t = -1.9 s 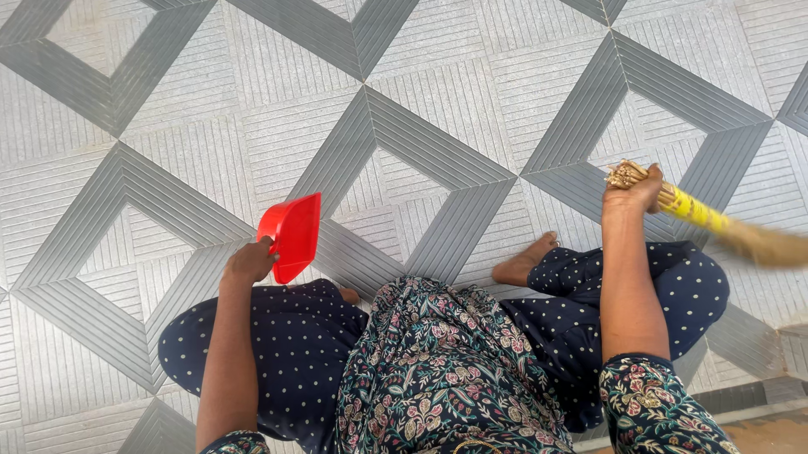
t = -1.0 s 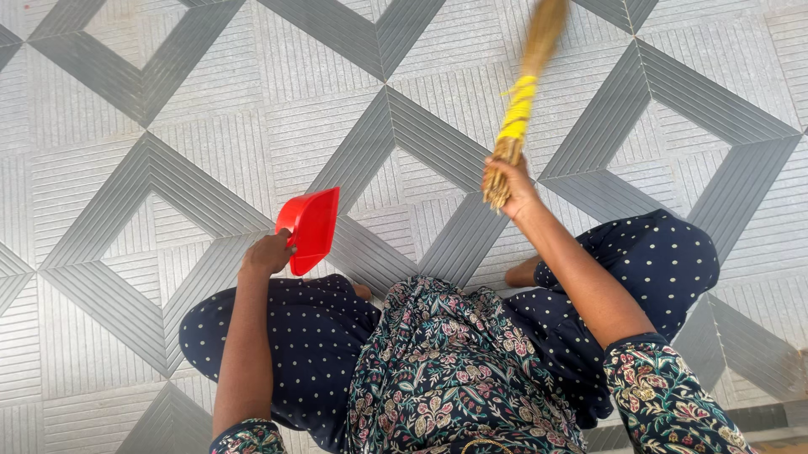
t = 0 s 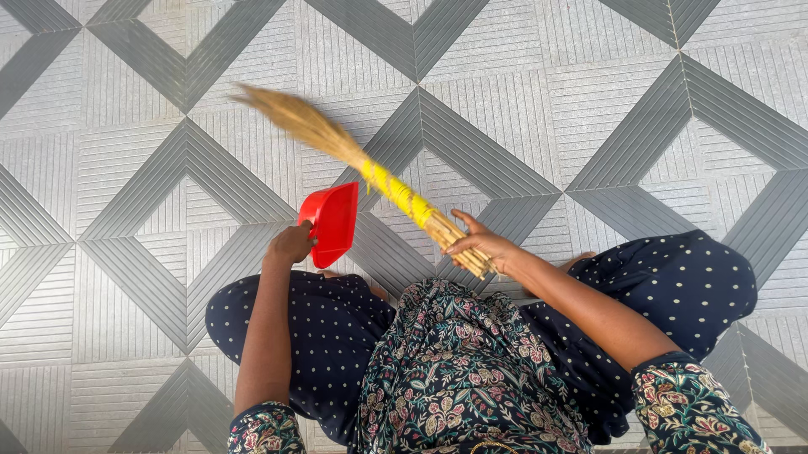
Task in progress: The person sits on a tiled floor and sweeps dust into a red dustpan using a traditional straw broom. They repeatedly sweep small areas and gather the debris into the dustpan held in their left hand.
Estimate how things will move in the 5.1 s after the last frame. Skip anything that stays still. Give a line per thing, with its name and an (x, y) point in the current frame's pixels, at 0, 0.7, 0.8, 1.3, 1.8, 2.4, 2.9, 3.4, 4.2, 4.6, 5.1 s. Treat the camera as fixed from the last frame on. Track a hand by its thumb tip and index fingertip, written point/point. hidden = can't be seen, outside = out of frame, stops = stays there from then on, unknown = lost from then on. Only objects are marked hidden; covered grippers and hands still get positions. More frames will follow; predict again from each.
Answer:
straw broom with yellow wrap: (369, 170) (695, 125) (740, 172) (748, 275) (666, 127) (366, 153) (345, 179) (519, 72) (716, 259) (721, 182) (439, 104)
right hand: (451, 252)/(454, 212) (623, 154)/(627, 157) (655, 165)/(669, 181) (662, 191)/(673, 217) (576, 143)/(587, 139) (430, 237)/(428, 200) (437, 241)/(434, 207) (529, 151)/(541, 144) (662, 187)/(668, 216) (621, 164)/(639, 170) (462, 192)/(469, 164)

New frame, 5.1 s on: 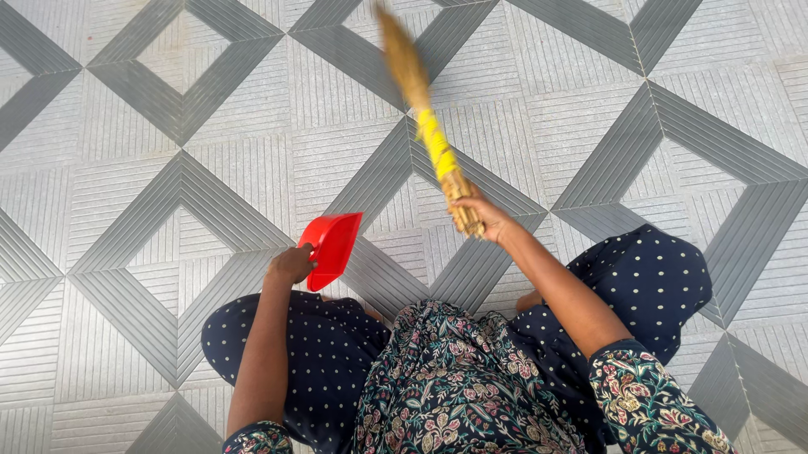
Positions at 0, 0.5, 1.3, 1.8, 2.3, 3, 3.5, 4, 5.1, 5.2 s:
red plastic dustpan: (331, 248) (333, 272) (332, 251) (332, 251) (329, 244) (346, 268) (350, 263) (354, 262) (351, 252) (350, 252)
straw broom with yellow wrap: (427, 120) (311, 240) (479, 97) (724, 204) (719, 266) (539, 107) (343, 202) (329, 219) (684, 257) (667, 264)
left hand: (315, 264)/(310, 248) (312, 283)/(304, 270) (315, 266)/(308, 253) (314, 266)/(308, 250) (313, 259)/(306, 249) (310, 275)/(306, 269) (305, 275)/(306, 271) (311, 277)/(307, 268) (319, 276)/(312, 260) (319, 275)/(310, 259)
right hand: (452, 204)/(458, 177) (414, 268)/(404, 246) (513, 168)/(525, 163) (645, 188)/(661, 212) (636, 196)/(648, 237) (497, 182)/(511, 168) (419, 284)/(410, 242) (429, 279)/(427, 229) (635, 208)/(642, 245) (636, 215)/(638, 257)

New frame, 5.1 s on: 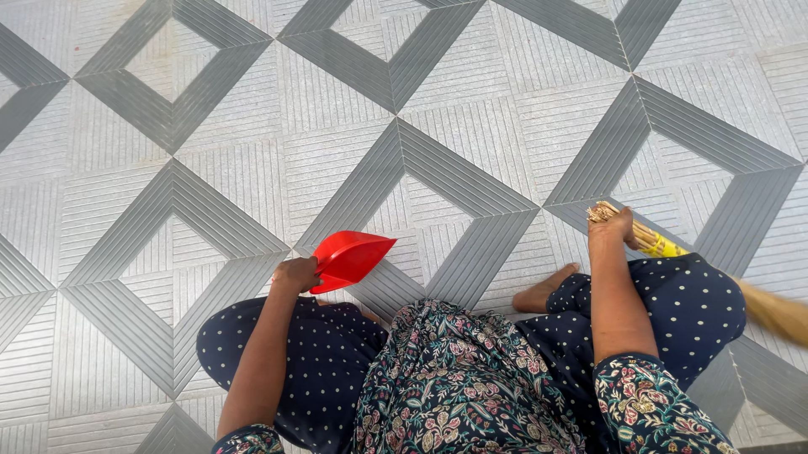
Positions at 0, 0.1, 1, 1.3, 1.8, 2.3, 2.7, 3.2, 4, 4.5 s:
red plastic dustpan: (350, 259) (349, 258) (349, 256) (349, 257) (340, 279) (341, 248) (338, 254) (347, 248) (341, 249) (337, 253)
straw broom with yellow wrap: (682, 251) (666, 259) (522, 106) (389, 143) (310, 235) (385, 158) (529, 65) (753, 209) (646, 119) (532, 78)
right hand: (630, 204)/(640, 241) (632, 210)/(637, 253) (494, 183)/(500, 171) (432, 212)/(424, 225) (400, 302)/(394, 281) (478, 219)/(479, 179) (540, 136)/(569, 125) (701, 148)/(693, 155) (611, 149)/(601, 151) (597, 151)/(575, 147)

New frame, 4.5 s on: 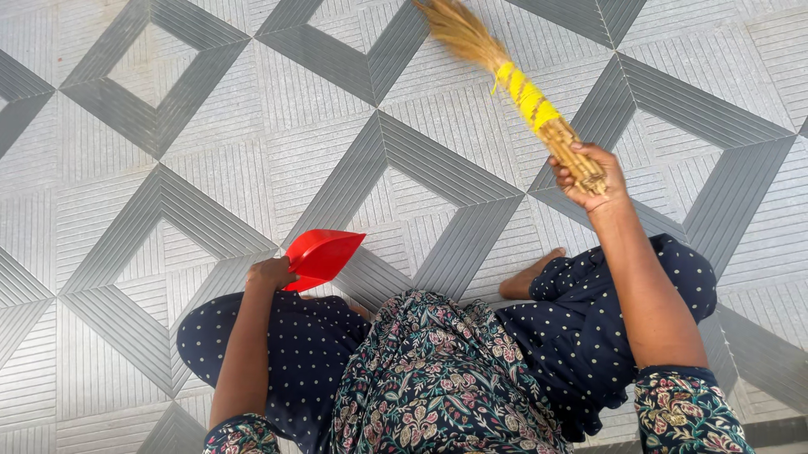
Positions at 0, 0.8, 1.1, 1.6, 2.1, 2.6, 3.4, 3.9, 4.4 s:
straw broom with yellow wrap: (508, 73) (762, 243) (732, 190) (482, 103) (366, 148) (696, 70) (599, 104) (372, 154) (351, 141)
right hand: (574, 145)/(554, 141) (723, 172)/(716, 173) (653, 167)/(659, 170) (485, 190)/(499, 161) (448, 219)/(433, 185) (622, 129)/(638, 126) (547, 159)/(554, 153) (406, 251)/(417, 213) (449, 217)/(435, 186)

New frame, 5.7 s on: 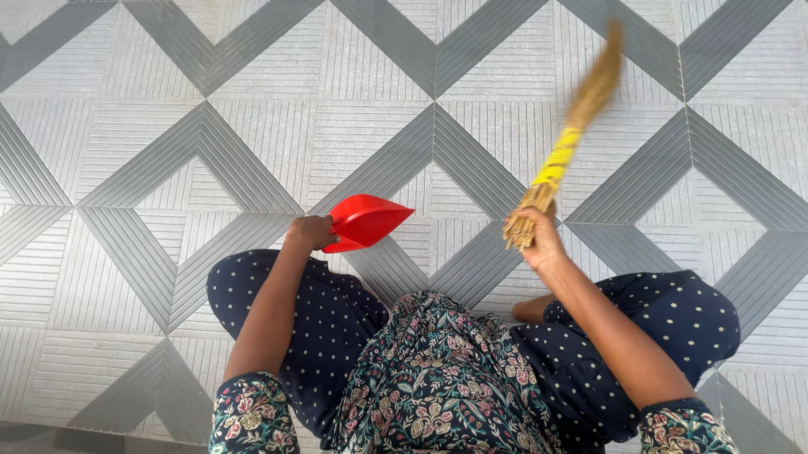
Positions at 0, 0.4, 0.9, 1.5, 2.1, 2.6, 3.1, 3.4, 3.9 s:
straw broom with yellow wrap: (571, 135) (395, 163) (371, 177) (716, 217) (634, 176) (424, 155) (389, 161) (557, 85) (725, 335)
right hand: (519, 214)/(535, 195) (433, 263)/(439, 236) (476, 263)/(465, 237) (635, 208)/(638, 208) (556, 227)/(570, 219) (446, 265)/(460, 229) (468, 264)/(462, 222) (555, 199)/(561, 174) (645, 237)/(645, 239)

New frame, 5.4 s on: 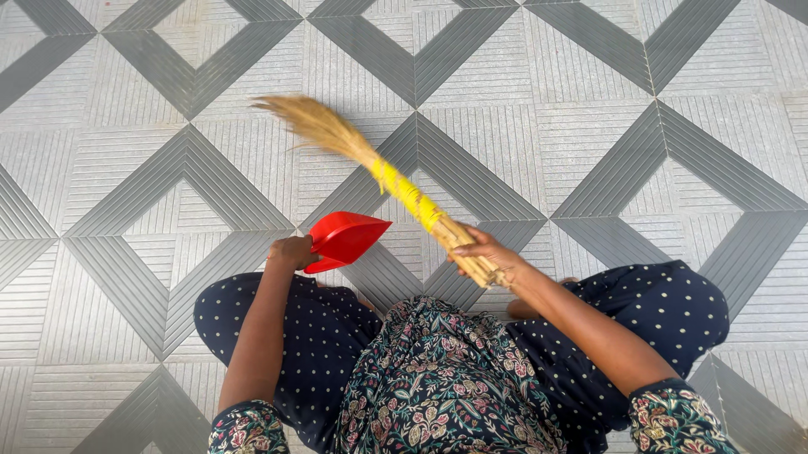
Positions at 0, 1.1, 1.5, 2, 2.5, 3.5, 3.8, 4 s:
straw broom with yellow wrap: (380, 169) (707, 288) (589, 153) (378, 194) (424, 135) (498, 186) (394, 202) (364, 208)
right hand: (456, 253)/(449, 224) (618, 236)/(619, 241) (533, 228)/(549, 216) (439, 279)/(436, 276) (490, 256)/(486, 231) (466, 289)/(466, 285) (427, 316)/(432, 293) (442, 308)/(439, 290)

